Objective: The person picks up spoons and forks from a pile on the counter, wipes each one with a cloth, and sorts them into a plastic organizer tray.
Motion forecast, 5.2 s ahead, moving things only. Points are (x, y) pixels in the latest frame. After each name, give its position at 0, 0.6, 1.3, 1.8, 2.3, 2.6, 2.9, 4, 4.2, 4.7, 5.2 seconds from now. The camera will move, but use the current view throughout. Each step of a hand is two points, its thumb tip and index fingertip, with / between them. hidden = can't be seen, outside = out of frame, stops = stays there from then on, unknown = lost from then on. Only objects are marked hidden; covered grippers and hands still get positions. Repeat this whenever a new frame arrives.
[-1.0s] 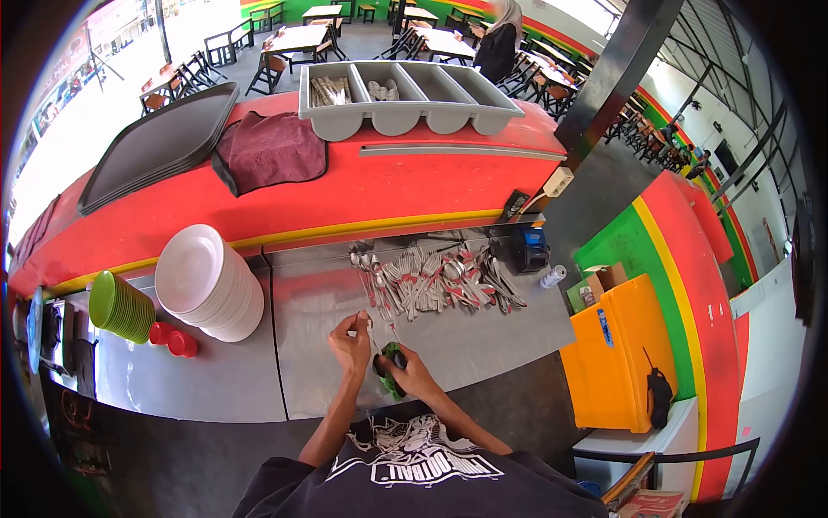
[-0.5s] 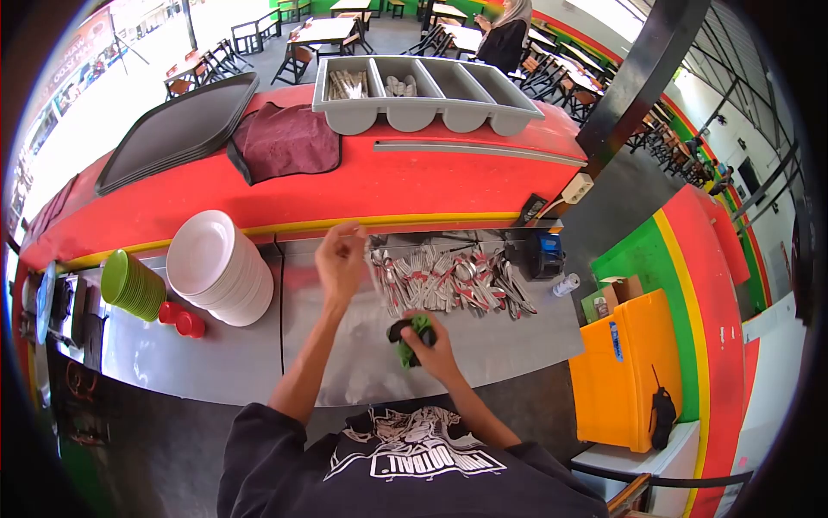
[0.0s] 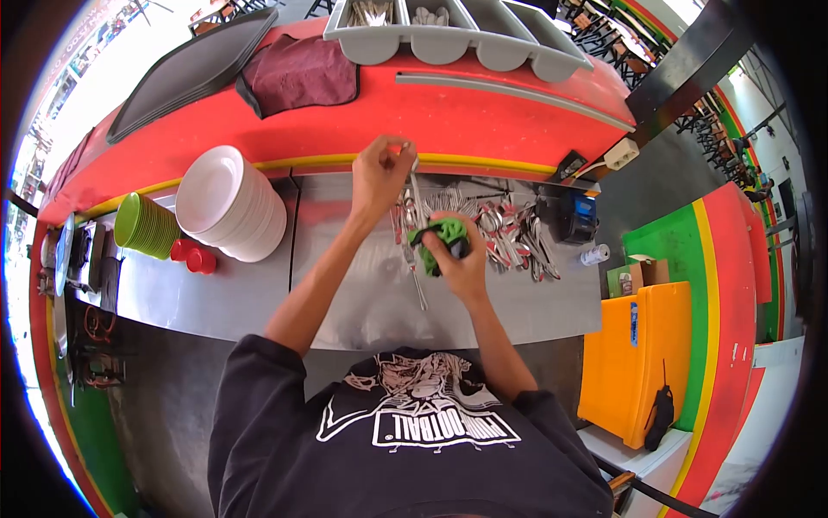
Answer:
green and black cloth: (440, 243) (479, 34) (467, 39) (472, 51) (484, 43) (515, 156) (485, 343) (354, 297) (342, 298) (353, 283) (400, 268)
metal spoon: (417, 197) (433, 6) hidden hidden hidden hidden hidden hidden hidden hidden hidden
metal spoon: hidden hidden hidden hidden hidden hidden (396, 210) hidden hidden hidden (346, 275)
left hand: (412, 148)/(408, 150) outside outside outside (428, 169)/(428, 169) (411, 222)/(401, 215) (407, 216)/(401, 214) (343, 308)/(348, 310) (330, 310)/(334, 310) (337, 297)/(341, 295) (339, 284)/(344, 289)
right hand: (424, 236)/(433, 220) (456, 30)/(470, 20) (448, 16)/(466, 13) (451, 13)/(469, 13) outside/(486, 5) (526, 133)/(522, 129) (494, 322)/(494, 324) (354, 300)/(356, 280) (344, 298)/(345, 280) (357, 287)/(359, 267) (402, 264)/(411, 251)

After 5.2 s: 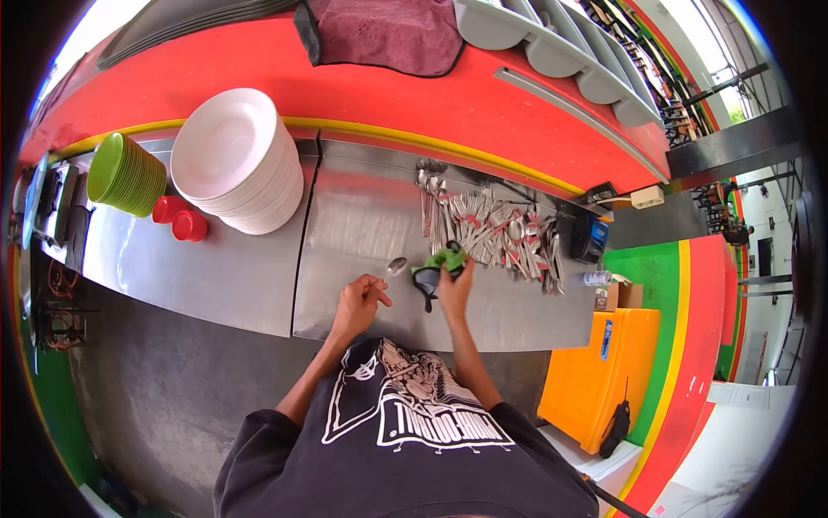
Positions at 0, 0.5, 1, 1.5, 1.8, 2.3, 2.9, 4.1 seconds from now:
green and black cloth: (439, 271) (415, 288) (411, 280) (410, 281) (407, 288) (408, 293) (400, 289) (452, 303)
metal spoon: (387, 275) hidden hidden hidden hidden (393, 269) (387, 274) (436, 253)
left hand: (379, 284)/(381, 290) (393, 287)/(392, 309) (389, 296)/(387, 298) (389, 298)/(387, 299) (386, 301)/(383, 304) (383, 282)/(386, 298) (370, 288)/(366, 277) (437, 205)/(431, 207)
right hand: (442, 267)/(453, 254) (414, 285)/(402, 279) (414, 262)/(407, 264) (413, 257)/(407, 266) (417, 258)/(411, 265) (403, 288)/(399, 280) (384, 285)/(386, 282) (442, 298)/(445, 280)

